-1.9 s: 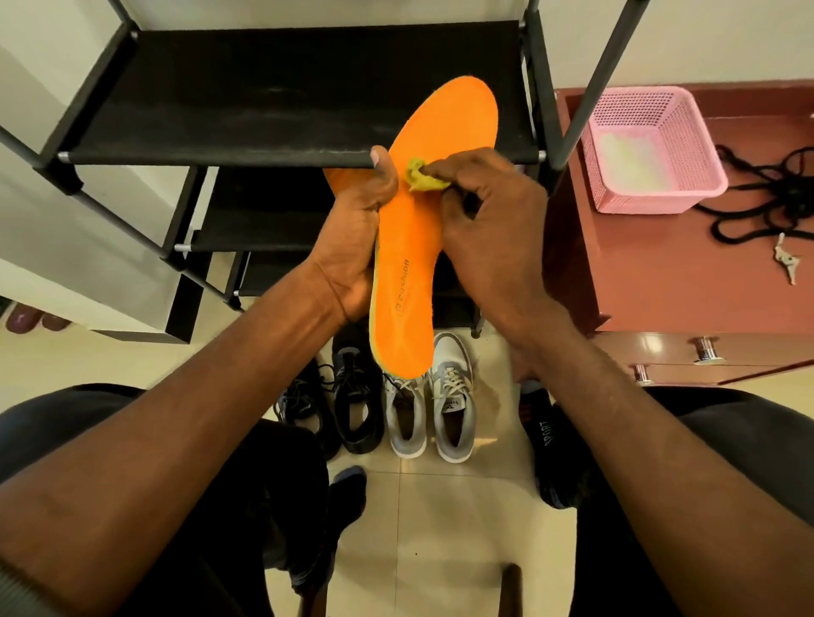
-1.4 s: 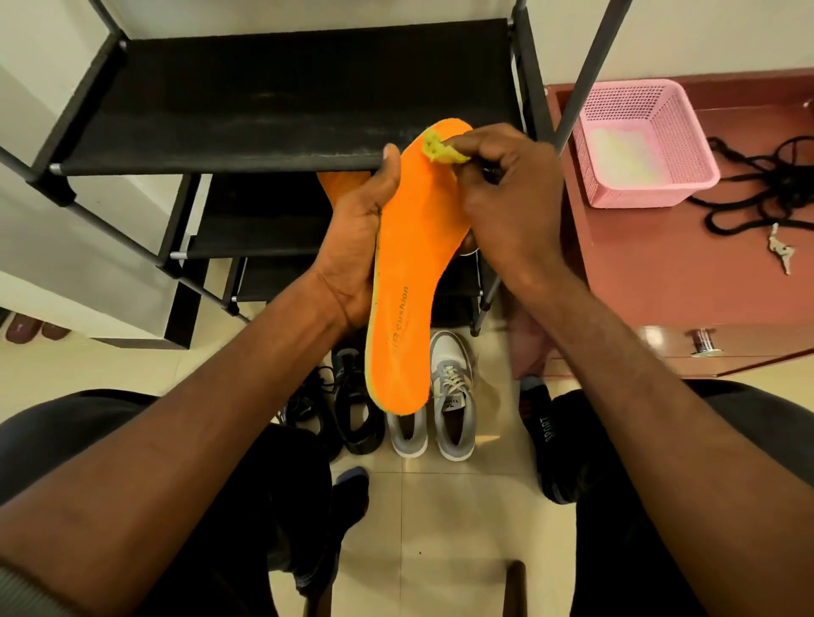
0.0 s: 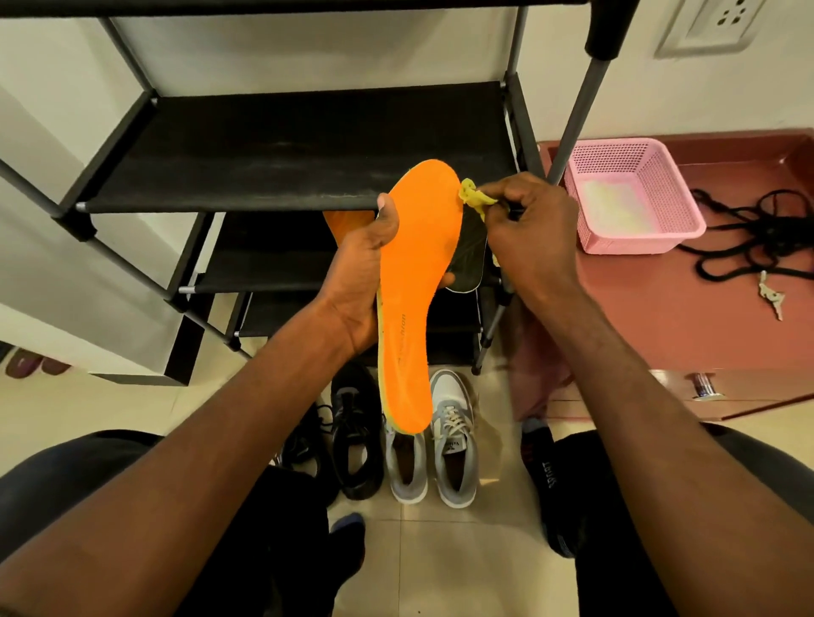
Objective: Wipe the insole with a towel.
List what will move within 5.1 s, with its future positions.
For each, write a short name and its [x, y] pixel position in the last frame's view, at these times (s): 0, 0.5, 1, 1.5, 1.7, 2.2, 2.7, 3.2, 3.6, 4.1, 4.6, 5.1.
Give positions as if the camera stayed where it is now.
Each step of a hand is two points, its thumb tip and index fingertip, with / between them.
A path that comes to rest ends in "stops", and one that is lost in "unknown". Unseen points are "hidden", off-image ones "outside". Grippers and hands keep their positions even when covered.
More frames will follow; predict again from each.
orange insole: [411, 286] [413, 287] [399, 289] [402, 283] [396, 273] [428, 256] [428, 236] [425, 192] [387, 186] [395, 184] [405, 205] [435, 229]
small yellow towel: [474, 195] [475, 206] [479, 225] [409, 247] [380, 273] [432, 222] [421, 221] [398, 225] [391, 261] [378, 258] [364, 242] [447, 176]
left hand: [390, 200]/[420, 213] [398, 195]/[421, 210] [388, 199]/[404, 210] [376, 200]/[425, 222] [365, 195]/[421, 215] [405, 205]/[461, 225] [386, 198]/[456, 217] [373, 176]/[446, 191] [330, 151]/[410, 165] [340, 155]/[409, 158] [354, 176]/[426, 192] [411, 199]/[453, 210]
right hand: [491, 204]/[473, 187] [499, 211]/[476, 196] [483, 211]/[471, 193] [428, 261]/[409, 238] [401, 279]/[381, 263] [444, 236]/[435, 212] [421, 226]/[421, 202] [399, 236]/[401, 210] [388, 270]/[393, 240] [387, 282]/[379, 251] [394, 264]/[373, 236] [460, 184]/[458, 160]

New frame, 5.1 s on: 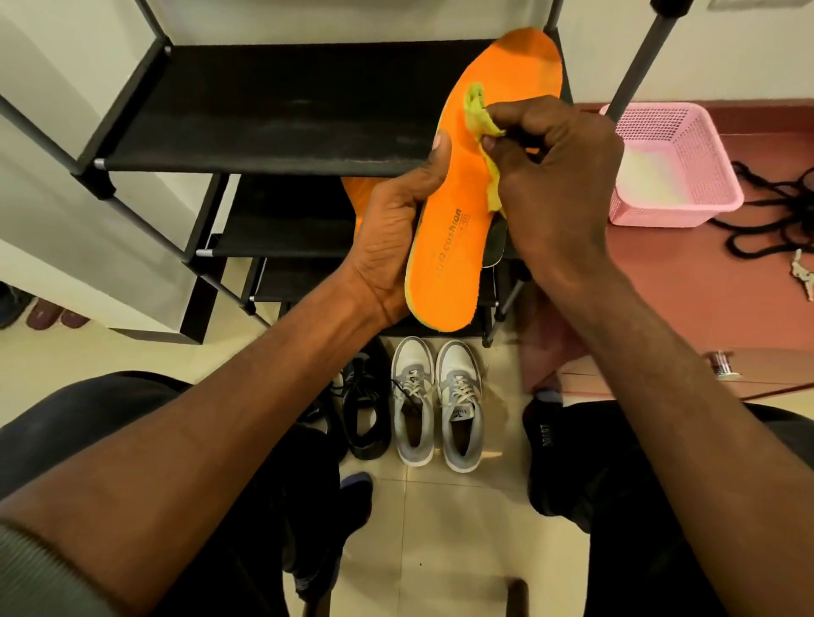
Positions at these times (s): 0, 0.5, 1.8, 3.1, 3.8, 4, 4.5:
orange insole: [466, 184] [442, 133] [425, 150] [455, 141] [495, 145] [459, 143] [475, 153]
small yellow towel: [481, 127] [422, 198] [491, 187] [437, 216] [466, 205] [420, 245] [460, 212]
left hand: [443, 150]/[485, 166] [394, 108]/[449, 126] [418, 155]/[435, 155] [419, 136]/[475, 152] [448, 152]/[500, 171] [421, 137]/[476, 163] [441, 148]/[484, 162]
right hand: [495, 137]/[494, 110] [428, 220]/[428, 186] [497, 192]/[487, 174] [431, 220]/[438, 192] [481, 208]/[462, 177] [430, 227]/[416, 215] [481, 207]/[461, 186]

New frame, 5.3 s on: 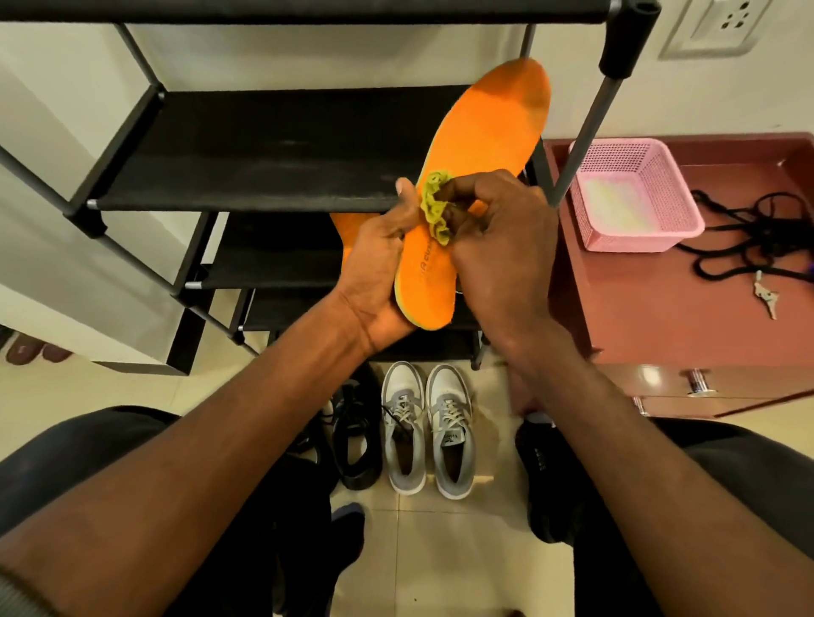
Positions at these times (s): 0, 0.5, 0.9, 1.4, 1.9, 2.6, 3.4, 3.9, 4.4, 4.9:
orange insole: [458, 172] [437, 186] [383, 238] [406, 260] [439, 296] [275, 345] [297, 348] [270, 315] [287, 300] [254, 262]
small yellow towel: [435, 207] [425, 223] [370, 250] [424, 236] [492, 154] [436, 280] [392, 276] [391, 326] [377, 327] [369, 314]
left hand: [413, 190]/[473, 202] [392, 198]/[437, 204] [361, 177]/[417, 199] [381, 193]/[420, 209] [425, 237]/[437, 217] [321, 285]/[326, 255] [382, 293]/[374, 291] [317, 302]/[317, 288] [337, 318]/[330, 325] [291, 266]/[268, 271]
right hand: [458, 206]/[446, 186] [453, 226]/[430, 214] [385, 265]/[381, 247] [442, 235]/[425, 224] [503, 174]/[502, 151] [445, 274]/[432, 261] [387, 294]/[385, 258] [380, 302]/[385, 316] [346, 305]/[356, 307] [375, 308]/[354, 308]

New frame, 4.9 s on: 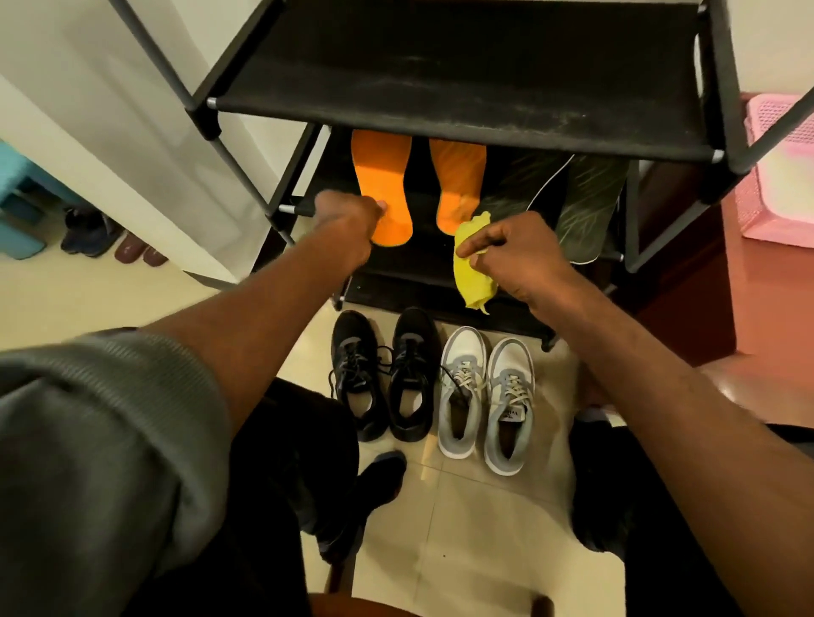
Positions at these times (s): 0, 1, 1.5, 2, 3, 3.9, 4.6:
orange insole: [383, 176] [410, 160] [426, 166] stops
orange insole: [459, 172] [459, 172] [459, 172] [449, 171] [555, 293] [558, 313] [584, 308]
small yellow towel: [472, 265] [482, 267] [523, 263] [519, 271] [578, 318] [564, 240] [593, 231]
left hand: [392, 200]/[366, 203] [412, 184]/[397, 179] [453, 193]/[430, 195] [421, 171]/[394, 168] [504, 210]/[514, 257] [515, 158]/[584, 212] [555, 156]/[619, 205]
right hand: [479, 259]/[458, 254] [496, 260]/[469, 264] [531, 254]/[512, 258] [522, 262]/[505, 267] [557, 242]/[555, 268] [558, 239]/[573, 207] [614, 190]/[626, 169]

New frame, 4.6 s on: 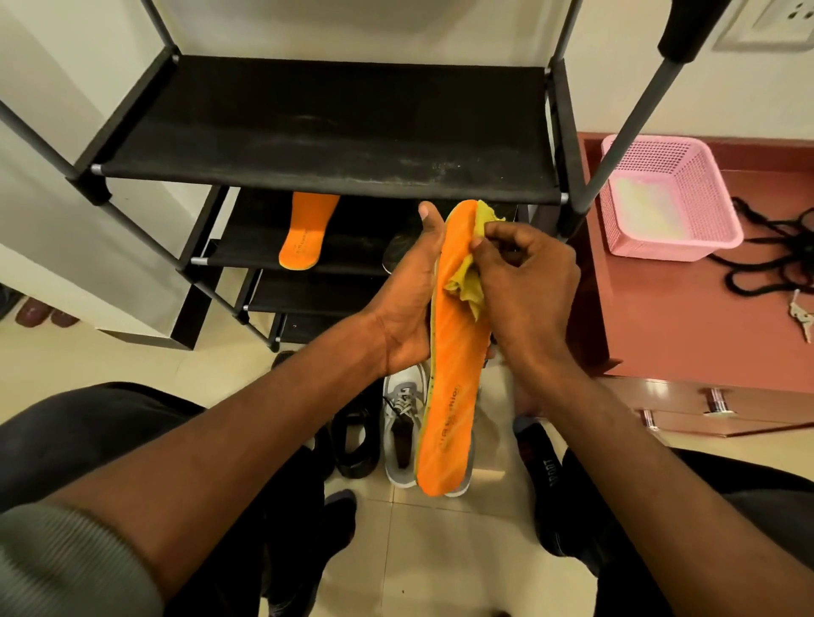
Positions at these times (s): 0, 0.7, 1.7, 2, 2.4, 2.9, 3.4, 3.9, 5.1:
orange insole: [455, 346] [466, 336] [444, 352] [440, 350] [417, 350] [418, 341] [418, 347] [416, 336] [416, 339]
small yellow towel: [469, 270] [468, 217] [443, 245] [453, 240] [438, 235] [454, 230] [427, 239] [448, 223] [473, 256]
left hand: [422, 209]/[490, 243] [458, 198]/[515, 214] [425, 208]/[484, 243] [421, 211]/[482, 243] [413, 216]/[469, 244] [398, 209]/[462, 240] [393, 210]/[462, 240] [406, 205]/[465, 232] [460, 246]/[473, 253]
right hand: [478, 234]/[488, 215] [472, 220]/[470, 198] [450, 254]/[439, 237] [460, 248]/[452, 227] [449, 247]/[438, 225] [461, 233]/[455, 209] [436, 242]/[424, 227] [448, 233]/[450, 202] [464, 230]/[469, 214]

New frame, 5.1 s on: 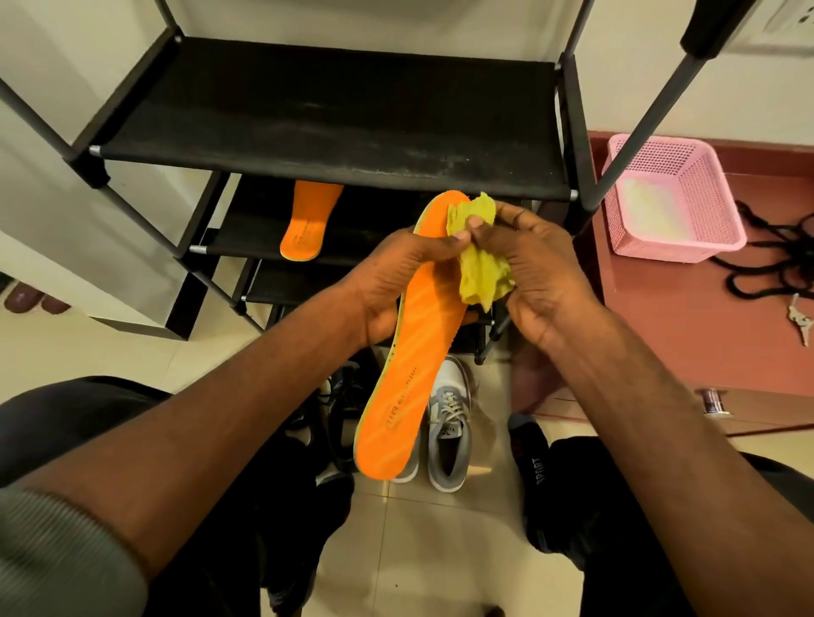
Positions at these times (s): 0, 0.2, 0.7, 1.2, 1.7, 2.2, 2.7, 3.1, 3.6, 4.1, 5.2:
orange insole: [421, 333] [425, 333] [423, 331] [416, 322] [414, 325] [415, 330] [415, 336] [394, 327] [401, 328] [403, 339] [401, 339]
small yellow towel: [480, 252] [476, 250] [449, 233] [436, 236] [445, 233] [433, 248] [426, 243] [403, 241] [444, 223] [449, 222] [428, 241]
left hand: [469, 241]/[480, 248] [468, 268]/[472, 250] [400, 187]/[467, 227] [387, 187]/[454, 221] [388, 191]/[451, 221] [385, 198]/[448, 228] [393, 201]/[457, 235] [389, 197]/[453, 238] [388, 205]/[442, 237] [393, 213]/[445, 242] [385, 208]/[438, 244]
right hand: [472, 225]/[477, 209] [468, 232]/[479, 207] [451, 244]/[447, 214] [458, 247]/[442, 230] [465, 245]/[446, 230] [454, 259]/[439, 243] [445, 260]/[426, 236] [433, 276]/[403, 243] [461, 260]/[450, 218] [464, 261]/[446, 220] [447, 282]/[418, 239]

